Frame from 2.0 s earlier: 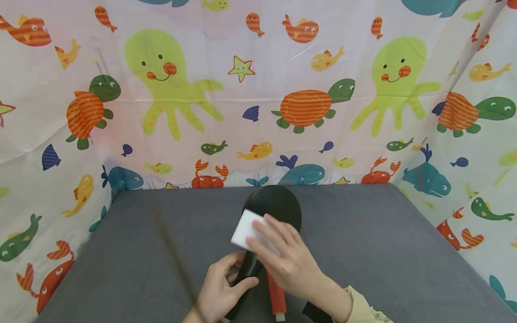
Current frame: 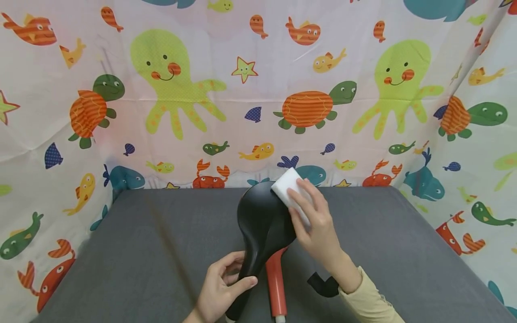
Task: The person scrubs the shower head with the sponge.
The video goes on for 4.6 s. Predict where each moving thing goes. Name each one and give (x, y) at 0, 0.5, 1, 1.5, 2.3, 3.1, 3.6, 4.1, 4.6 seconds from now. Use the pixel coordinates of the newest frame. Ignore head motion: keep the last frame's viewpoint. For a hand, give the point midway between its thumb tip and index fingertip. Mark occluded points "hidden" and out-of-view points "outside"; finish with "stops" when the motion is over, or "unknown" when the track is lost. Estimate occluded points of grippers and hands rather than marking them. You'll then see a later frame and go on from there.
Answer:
black shower head: (262, 233) (254, 229) (258, 214) (262, 234) (252, 233) (252, 232) (269, 242) (258, 232) (270, 241)
white sponge: (290, 189) (274, 209) (251, 244) (290, 190) (281, 202) (277, 212) (301, 193) (301, 217) (309, 202)
right hand: (288, 204) (278, 224) (262, 253) (289, 206) (280, 218) (282, 227) (306, 197) (304, 216) (312, 201)

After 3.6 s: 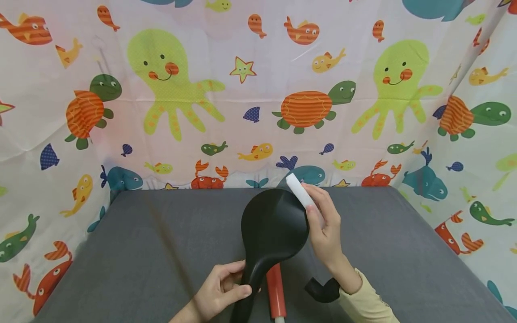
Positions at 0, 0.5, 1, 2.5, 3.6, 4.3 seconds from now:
black shower head: (268, 242) (257, 232) (269, 241) (253, 244) (238, 252) (260, 231)
white sponge: (301, 193) (300, 216) (309, 201) (293, 206) (251, 232) (306, 222)
left hand: (257, 271) (253, 263) (256, 268) (239, 252) (233, 251) (246, 253)
right hand: (306, 197) (303, 216) (311, 201) (290, 216) (255, 245) (310, 207)

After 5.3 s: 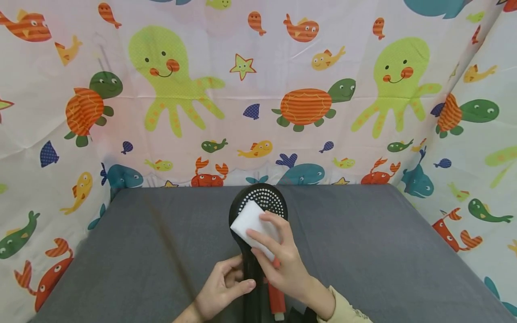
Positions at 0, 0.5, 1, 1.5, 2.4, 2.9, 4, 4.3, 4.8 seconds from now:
black shower head: (249, 251) (260, 242) (258, 262) (254, 242) (253, 243) (258, 240) (239, 217) (231, 215) (232, 215)
white sponge: (252, 225) (280, 198) (245, 218) (269, 226) (267, 226) (282, 197) (252, 238) (249, 251) (249, 250)
left hand: (259, 265) (261, 266) (262, 273) (255, 262) (255, 263) (258, 262) (247, 248) (239, 239) (237, 238)
right hand: (252, 240) (276, 209) (250, 229) (268, 235) (265, 236) (278, 208) (251, 243) (251, 257) (251, 258)

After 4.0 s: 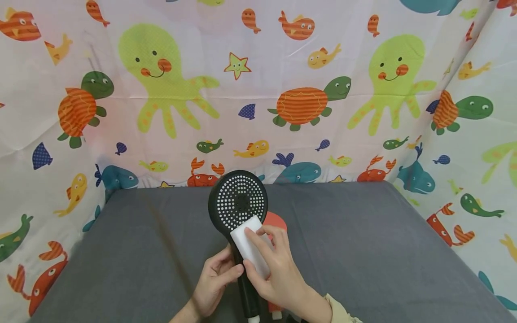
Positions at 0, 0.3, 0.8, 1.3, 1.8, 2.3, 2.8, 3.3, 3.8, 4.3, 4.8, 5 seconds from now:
black shower head: (236, 219) (228, 218) (228, 217) (220, 215) (222, 219) (222, 221) (234, 231) (227, 224) (232, 226) (211, 217) (232, 216) (227, 216)
white sponge: (249, 241) (246, 254) (246, 254) (245, 273) (244, 261) (246, 259) (263, 238) (250, 279) (259, 233) (238, 280) (245, 242) (246, 233)
left hand: (244, 250) (236, 242) (234, 241) (230, 236) (235, 242) (237, 246) (248, 256) (239, 247) (244, 247) (228, 234) (239, 246) (241, 248)
right hand: (249, 247) (248, 261) (249, 261) (250, 282) (249, 272) (248, 255) (265, 229) (249, 277) (258, 235) (237, 294) (244, 252) (245, 242)

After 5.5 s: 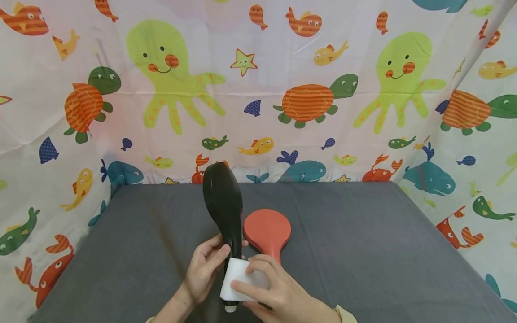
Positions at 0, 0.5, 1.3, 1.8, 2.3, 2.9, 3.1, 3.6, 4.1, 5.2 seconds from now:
white sponge: (239, 280) (252, 239) (253, 234) (232, 293) (254, 234) (244, 281) (251, 243) (236, 296) (257, 232) (256, 273)
right hand: (241, 290) (251, 248) (252, 243) (235, 303) (251, 243) (247, 288) (250, 253) (239, 304) (254, 242) (254, 260)

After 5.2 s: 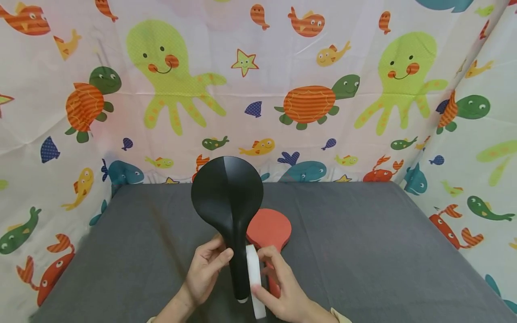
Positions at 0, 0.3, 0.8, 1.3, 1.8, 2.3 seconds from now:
black shower head: (231, 214) (242, 220) (228, 216) (222, 229) (216, 244) (215, 246)
white sponge: (255, 279) (261, 265) (255, 276) (271, 284) (305, 269) (303, 276)
left hand: (239, 243) (245, 248) (237, 241) (226, 243) (218, 256) (219, 258)
right hand: (254, 266) (263, 250) (255, 265) (271, 282) (306, 263) (301, 268)

